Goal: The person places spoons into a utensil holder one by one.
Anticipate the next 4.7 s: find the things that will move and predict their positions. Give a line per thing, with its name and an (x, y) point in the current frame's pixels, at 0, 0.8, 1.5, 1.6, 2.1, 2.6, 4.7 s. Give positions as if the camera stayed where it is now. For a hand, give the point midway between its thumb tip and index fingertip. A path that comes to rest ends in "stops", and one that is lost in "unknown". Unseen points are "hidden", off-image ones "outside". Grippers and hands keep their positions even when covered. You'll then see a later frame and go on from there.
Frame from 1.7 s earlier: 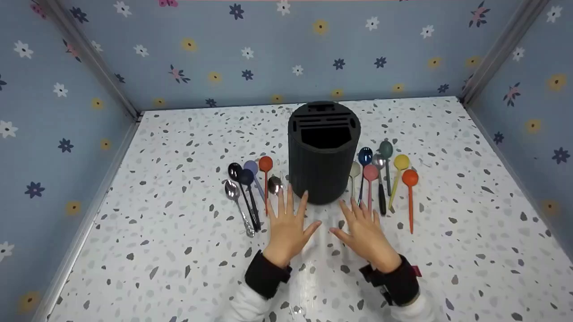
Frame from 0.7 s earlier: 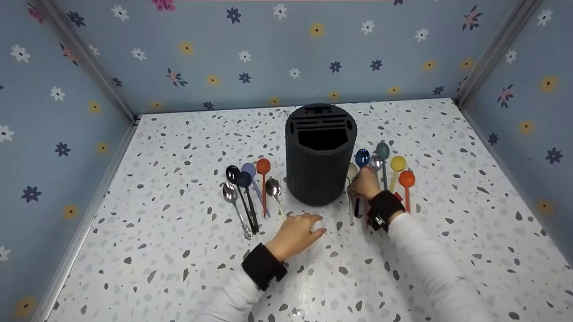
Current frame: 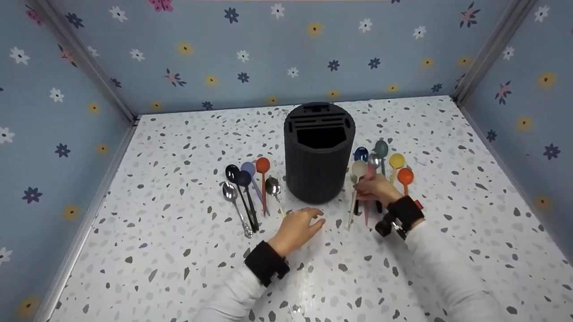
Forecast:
cream plastic spoon: (354, 194) (350, 219) (349, 213) (349, 210) (351, 175) (353, 143) (341, 117)
left hand: (318, 213) (336, 226) (340, 227) (340, 224) (340, 192) (342, 164) (329, 122)
right hand: (350, 183) (345, 206) (343, 202) (344, 198) (350, 165) (348, 136) (346, 105)

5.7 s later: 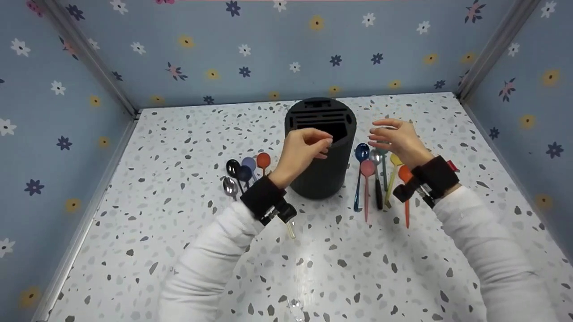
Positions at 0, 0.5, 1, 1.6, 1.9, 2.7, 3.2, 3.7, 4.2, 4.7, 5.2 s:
cream plastic spoon: (330, 130) (323, 139) stops
pink plastic spoon: (366, 191) (366, 191) (366, 191) (367, 189) (364, 190) (364, 191) (359, 193) (353, 193) (352, 191) (356, 185) (358, 174)
left hand: (325, 136) (329, 158) (333, 177) (332, 188) (333, 191) (334, 200) (335, 205) (339, 204) (341, 206) (343, 202) (343, 190)
right hand: (366, 123) (366, 149) (363, 167) (361, 172) (360, 175) (358, 178) (354, 180) (348, 181) (349, 178) (351, 172) (355, 160)

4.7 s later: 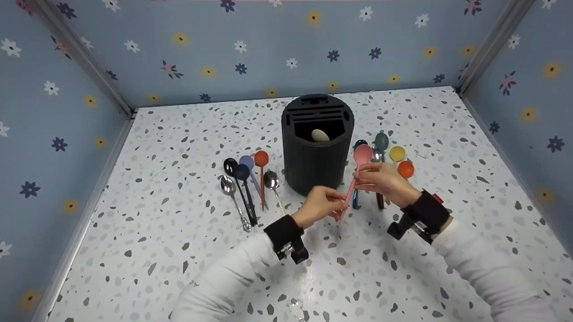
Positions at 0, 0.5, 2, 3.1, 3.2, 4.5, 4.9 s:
pink plastic spoon: (353, 184) (355, 173) (364, 108) (353, 84) (352, 85) (340, 122) (340, 122)
left hand: (341, 200) (341, 188) (346, 135) (335, 106) (336, 105) (331, 122) (337, 144)
right hand: (349, 169) (352, 157) (361, 96) (350, 69) (348, 69) (365, 113) (367, 129)

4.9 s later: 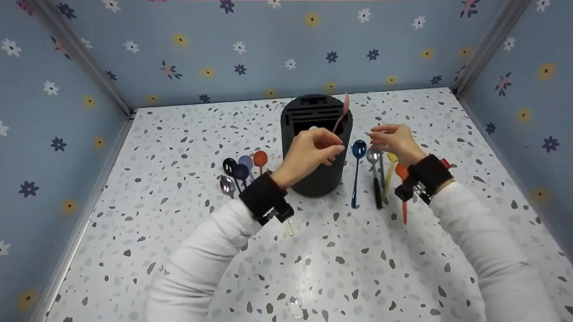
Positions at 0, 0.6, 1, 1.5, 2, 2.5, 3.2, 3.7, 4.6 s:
left hand: (336, 143) (338, 172) (335, 183) (333, 193) (337, 199) (336, 204) stops
right hand: (365, 129) (359, 150) (354, 159) (352, 163) (350, 167) (350, 171) (347, 175) (347, 179) (346, 174)

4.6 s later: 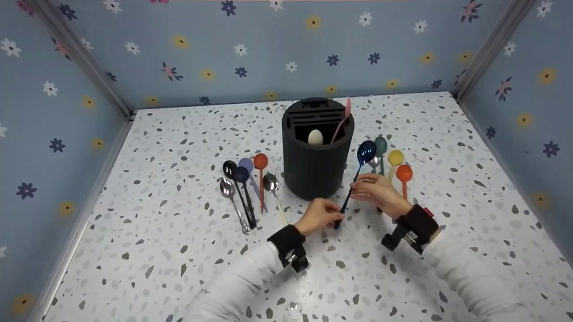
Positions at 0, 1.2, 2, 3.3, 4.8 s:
metallic blue spoon: (353, 184) (357, 155) (371, 130) (378, 86) (349, 119)
left hand: (336, 210) (340, 190) (346, 167) (340, 124) (331, 124)
right hand: (347, 178) (358, 151) (368, 125) (377, 79) (350, 103)

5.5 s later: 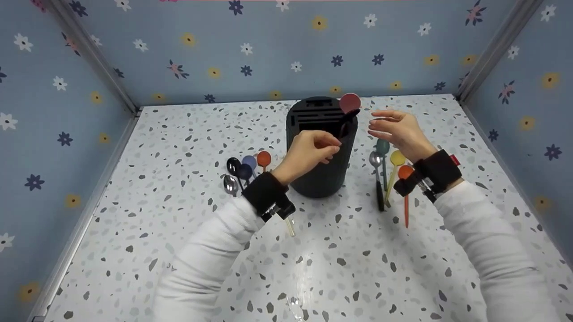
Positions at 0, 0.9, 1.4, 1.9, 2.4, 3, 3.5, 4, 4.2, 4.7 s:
steel spoon with black handle: (378, 181) (378, 181) (378, 181) (378, 181) (378, 181) (378, 180) (374, 182) (372, 182) (370, 182) (362, 182)
left hand: (333, 143) (338, 167) (336, 177) (338, 185) (336, 193) (335, 202) (336, 211) stops
right hand: (365, 115) (374, 143) (373, 155) (373, 162) (372, 165) (369, 168) (366, 173) (364, 172) (364, 172) (358, 172)

